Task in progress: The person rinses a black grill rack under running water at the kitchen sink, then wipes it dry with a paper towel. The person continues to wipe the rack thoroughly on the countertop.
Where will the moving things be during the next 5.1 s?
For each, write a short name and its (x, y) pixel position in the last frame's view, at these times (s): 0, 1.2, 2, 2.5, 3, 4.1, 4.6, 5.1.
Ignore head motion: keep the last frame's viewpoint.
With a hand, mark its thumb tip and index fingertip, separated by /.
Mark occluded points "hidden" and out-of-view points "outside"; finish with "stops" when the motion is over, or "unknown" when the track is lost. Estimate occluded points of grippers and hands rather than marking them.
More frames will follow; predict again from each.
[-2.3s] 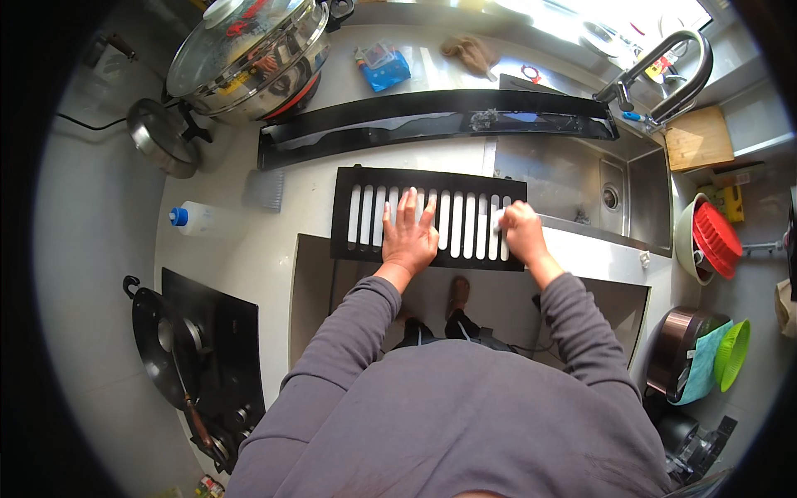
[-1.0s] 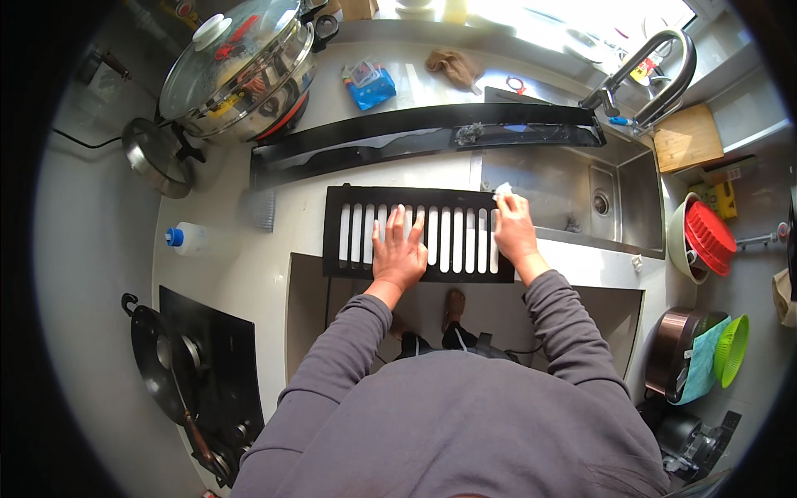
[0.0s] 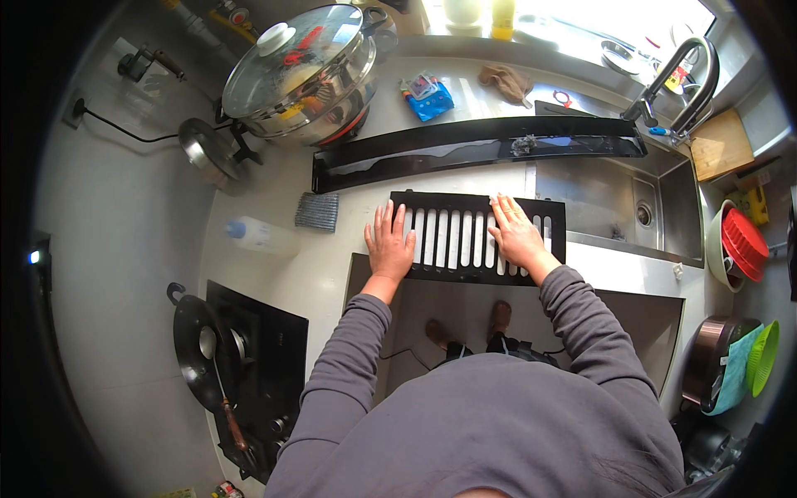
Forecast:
crumpled white paper towel: (496, 199) (489, 202) (447, 201) (451, 202) (440, 224) (440, 231) (436, 206) (433, 219)
right hand: (491, 229)/(495, 200) (483, 226)/(492, 201) (446, 230)/(448, 209) (455, 205)/(454, 203) (449, 227)/(448, 229) (454, 236)/(447, 234) (448, 203)/(446, 203) (445, 218)/(444, 221)

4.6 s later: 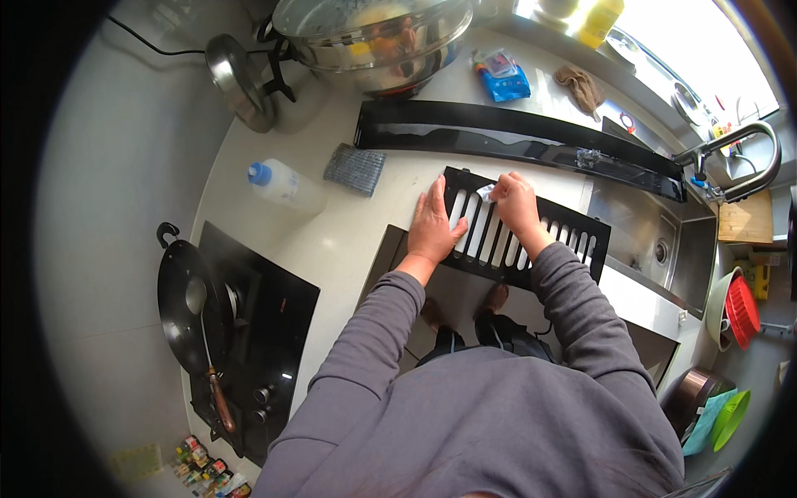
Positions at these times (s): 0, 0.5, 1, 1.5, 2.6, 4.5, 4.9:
crumpled white paper towel: (486, 193) (481, 207) (466, 200) (462, 234) (448, 179) (507, 226) (503, 218)
left hand: (462, 219)/(438, 177) (464, 220)/(439, 178) (457, 214)/(439, 178) (443, 211)/(437, 177) (440, 211)/(430, 178) (441, 209)/(463, 193) (462, 214)/(461, 189)
right hand: (499, 193)/(497, 193) (494, 209)/(493, 212) (483, 206)/(481, 206) (476, 237)/(473, 237) (462, 182)/(458, 179) (512, 231)/(512, 227) (509, 222)/(511, 221)

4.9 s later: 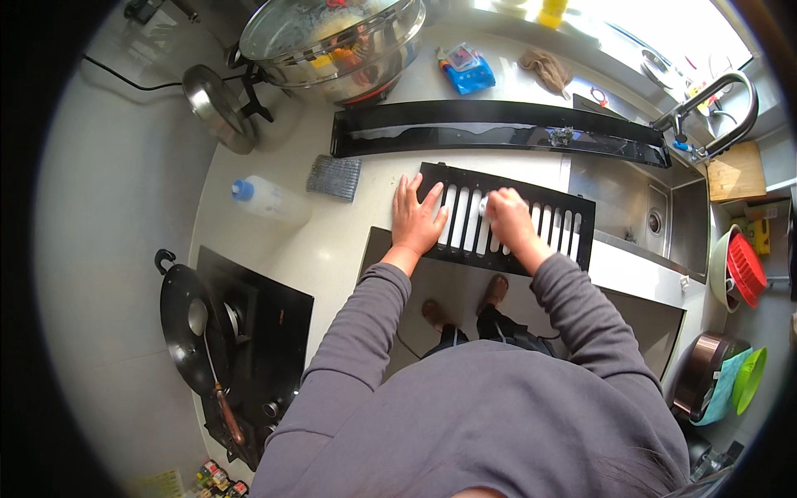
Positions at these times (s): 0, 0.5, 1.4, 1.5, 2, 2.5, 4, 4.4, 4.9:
crumpled white paper towel: (484, 207) (496, 210) (503, 193) (499, 214) (515, 260) (517, 258) (461, 251) (447, 243) (448, 235)
right hand: (491, 210)/(493, 208) (502, 219)/(502, 217) (512, 199)/(511, 197) (509, 217)/(508, 215) (523, 265)/(523, 262) (518, 258)/(528, 255) (467, 256)/(469, 252) (455, 247)/(457, 241) (456, 239)/(457, 233)

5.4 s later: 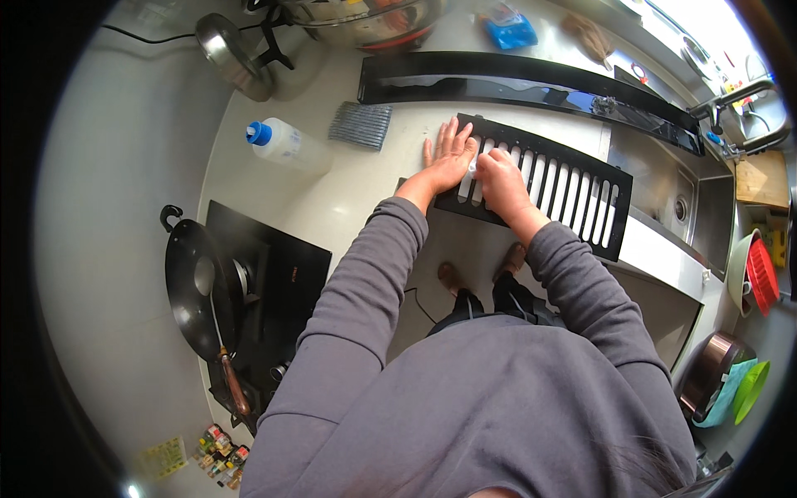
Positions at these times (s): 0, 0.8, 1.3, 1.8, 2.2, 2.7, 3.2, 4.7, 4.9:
crumpled white paper towel: (474, 166) (485, 151) (482, 142) (477, 153) (466, 205) (485, 207) (485, 151) (520, 152) (508, 190)
right hand: (481, 180)/(480, 176) (486, 155)/(494, 155) (490, 147)/(487, 144) (486, 158)/(483, 156) (478, 212)/(473, 210) (492, 213)/(492, 211) (494, 157)/(489, 153) (531, 153)/(528, 152) (520, 194)/(517, 194)

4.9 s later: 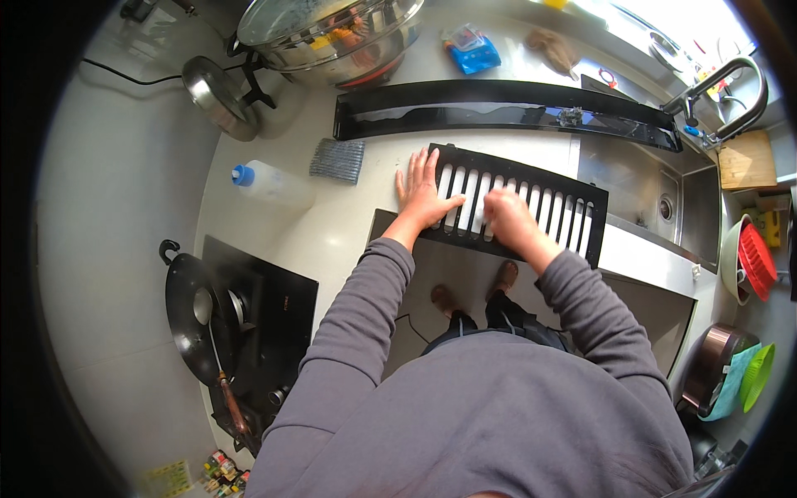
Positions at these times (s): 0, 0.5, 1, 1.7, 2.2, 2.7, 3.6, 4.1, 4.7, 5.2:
crumpled white paper towel: (482, 212) (474, 234) (495, 211) (460, 159) (487, 160) (466, 154) (465, 146) (447, 135) (467, 146) (460, 147)
left hand: (461, 201)/(432, 149) (460, 197)/(428, 149) (459, 195)/(429, 151) (462, 199)/(429, 153) (462, 200)/(425, 154) (463, 201)/(420, 154) (468, 200)/(416, 155) (463, 202)/(430, 153) stops
right hand: (494, 214)/(491, 215) (485, 236)/(482, 235) (510, 210)/(505, 212) (468, 157)/(470, 157) (493, 157)/(496, 155) (480, 154)/(477, 154) (467, 148)/(470, 145) (460, 135)/(453, 134) (477, 145)/(468, 146) (434, 146)/(433, 145)

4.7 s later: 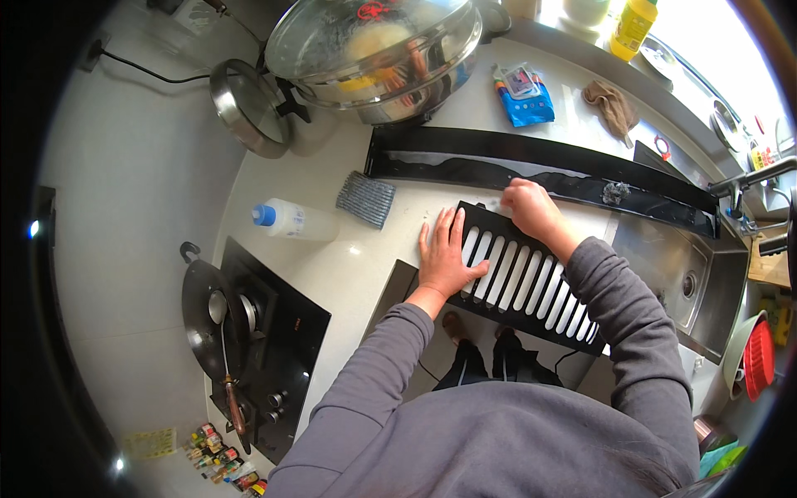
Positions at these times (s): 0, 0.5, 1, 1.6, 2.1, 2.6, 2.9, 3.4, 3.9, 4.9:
black slotted grill rack: (532, 275) (531, 277) (531, 277) (521, 290) (419, 343) (442, 428) (456, 408) (490, 420) (463, 400) (491, 390)
crumpled white paper towel: (502, 204) (494, 204) (486, 204) (462, 209) (398, 274) (441, 454) (474, 436) (481, 383) (496, 363) (545, 351)
left hand: (483, 263)/(459, 210) (484, 263)/(458, 211) (483, 261)/(453, 210) (472, 254)/(434, 230) (352, 321)/(293, 296) (275, 410)/(304, 387) (337, 386)/(317, 369) (491, 392)/(479, 381) (483, 380)/(457, 367) (516, 375)/(500, 365)
right hand: (513, 206)/(503, 204) (468, 197)/(467, 195) (500, 207)/(498, 203) (459, 216)/(464, 215) (398, 284)/(409, 286) (448, 450)/(445, 453) (483, 437)/(485, 433) (483, 387)/(487, 390) (505, 344)/(501, 357) (550, 354)/(552, 345)

